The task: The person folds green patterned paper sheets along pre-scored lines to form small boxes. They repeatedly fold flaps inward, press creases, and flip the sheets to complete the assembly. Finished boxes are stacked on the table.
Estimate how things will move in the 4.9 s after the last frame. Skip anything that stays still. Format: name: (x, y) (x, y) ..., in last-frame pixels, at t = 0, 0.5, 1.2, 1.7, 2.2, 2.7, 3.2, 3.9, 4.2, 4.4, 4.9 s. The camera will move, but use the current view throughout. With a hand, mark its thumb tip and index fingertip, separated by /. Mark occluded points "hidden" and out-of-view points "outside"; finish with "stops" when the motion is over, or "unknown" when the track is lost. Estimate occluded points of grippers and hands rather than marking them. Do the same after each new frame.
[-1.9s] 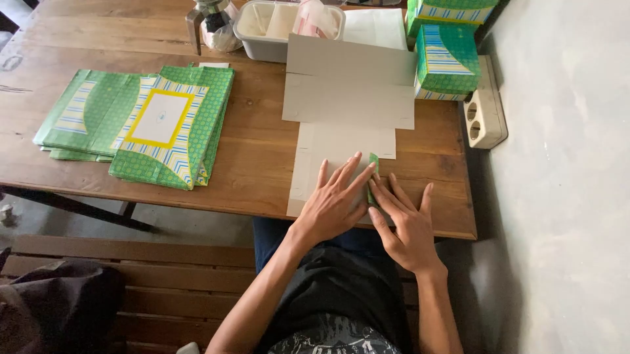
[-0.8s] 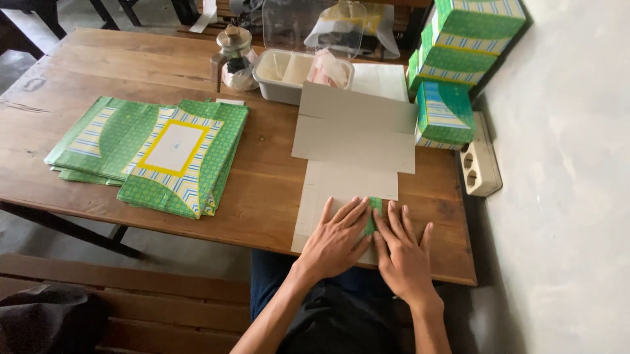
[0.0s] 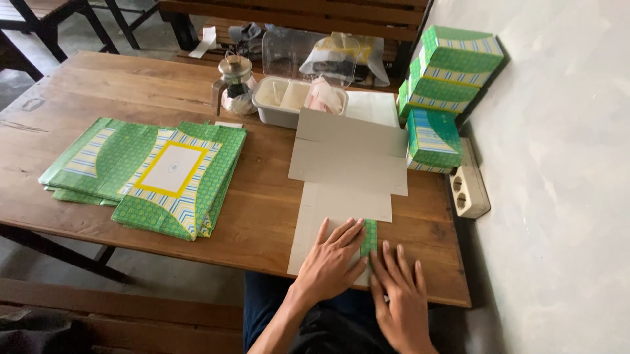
left hand: (367, 259)/(366, 229) (369, 260)/(369, 229) (366, 260)/(370, 229) (366, 259)/(368, 230) (365, 260)/(368, 230) (336, 245)/(351, 221) (318, 256)/(298, 226) (311, 247)/(294, 217) (309, 247)/(301, 218) (310, 247)/(301, 217) (313, 250)/(311, 219)
right hand: (371, 279)/(370, 250) (368, 270)/(370, 242) (366, 263)/(371, 234) (371, 283)/(372, 257) (367, 242)/(368, 219) (359, 264)/(361, 238) (323, 248)/(331, 221) (319, 248)/(325, 221) (317, 249)/(315, 224) stops

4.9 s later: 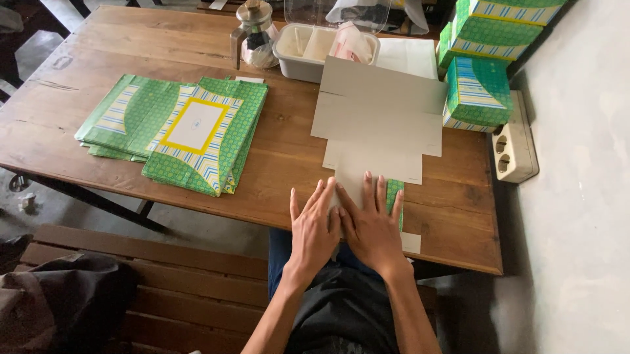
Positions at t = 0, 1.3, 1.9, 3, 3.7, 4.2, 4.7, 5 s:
left hand: (335, 210)/(334, 178) (337, 231)/(336, 217) (340, 227)/(340, 206) (345, 221)/(339, 198) (345, 223)/(341, 200) (348, 193)/(341, 174) (341, 236)/(339, 212) (338, 245)/(337, 216)
right hand: (339, 211)/(336, 186) (352, 209)/(342, 179) (341, 213)/(342, 192) stops

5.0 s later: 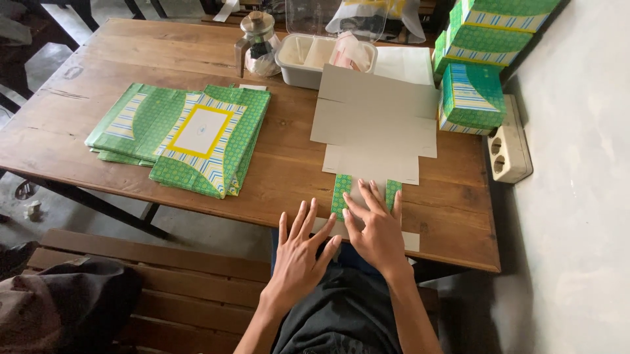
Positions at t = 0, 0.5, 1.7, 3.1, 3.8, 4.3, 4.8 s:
green patterned box sheet with plain gray back: (372, 153) (373, 153) (363, 161) (368, 200) (357, 232) (357, 224) (367, 217)
left hand: (338, 242)/(337, 215) (347, 213)/(343, 195) (340, 219)/(335, 197) (308, 214)/(307, 203) (330, 181)/(329, 167) (362, 196)/(352, 147) (395, 205)/(400, 175)
right hand: (345, 213)/(343, 196) (345, 213)/(342, 196) (344, 215)/(338, 203) (442, 212)/(453, 195) (411, 173)/(410, 171) (401, 172)/(407, 167) (419, 169)/(419, 161)

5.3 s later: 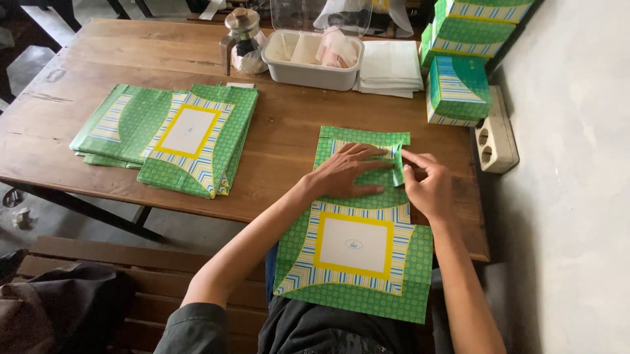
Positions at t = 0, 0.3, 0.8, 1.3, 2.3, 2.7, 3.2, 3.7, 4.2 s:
left hand: (384, 193)/(390, 165) (383, 187)/(387, 153) (384, 177)/(391, 150) (382, 180)/(385, 154) stops
right hand: (405, 169)/(398, 151) (393, 170)/(389, 151) (395, 171)/(396, 162) (389, 192)/(383, 180) (387, 178)/(383, 158) (375, 161)/(386, 139) (384, 182)/(381, 160) (380, 192)/(381, 175) (377, 152)/(389, 142)

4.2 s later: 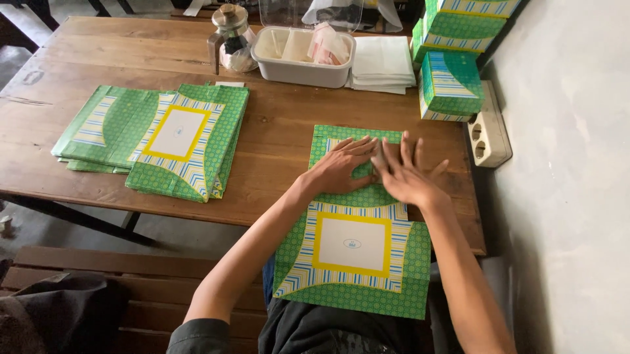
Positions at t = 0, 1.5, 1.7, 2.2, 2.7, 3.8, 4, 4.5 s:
green patterned box sheet with plain gray back: (355, 213) (354, 210) (354, 209) (357, 209) (357, 208) (359, 199) stops
left hand: (379, 182)/(380, 151) (376, 177)/(376, 148) (377, 177)/(378, 148) (329, 146)/(313, 115) (337, 140)/(330, 116) (335, 139)/(325, 127) (331, 133)/(327, 138) (326, 130)/(323, 137)
right hand: (374, 151)/(385, 140) (382, 182)/(379, 168) (381, 159)/(380, 147) (376, 157)/(366, 127) (362, 139)/(357, 119) (356, 145)/(368, 156) (351, 148)/(364, 152) (346, 153)/(340, 146)

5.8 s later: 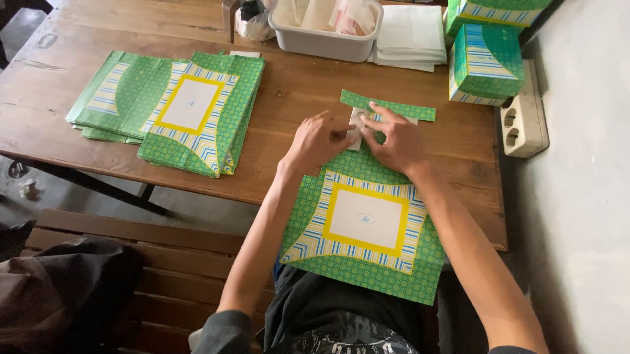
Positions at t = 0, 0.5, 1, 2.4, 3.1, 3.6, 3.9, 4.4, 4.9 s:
left hand: (351, 141)/(353, 130) (347, 167)/(347, 154) (355, 160)/(356, 139) (352, 170)/(353, 145) (373, 144)/(357, 117) (375, 137)/(359, 113) (373, 163)/(357, 129) (370, 178)/(352, 142) (383, 145)/(361, 113)
right hand: (363, 127)/(363, 123) (353, 138)/(356, 120) (357, 135)/(361, 125) (365, 135)/(367, 125) (362, 134)/(366, 124) (371, 135)/(365, 125) (362, 133)/(366, 123) (365, 134)/(366, 124) (367, 134)/(367, 126)

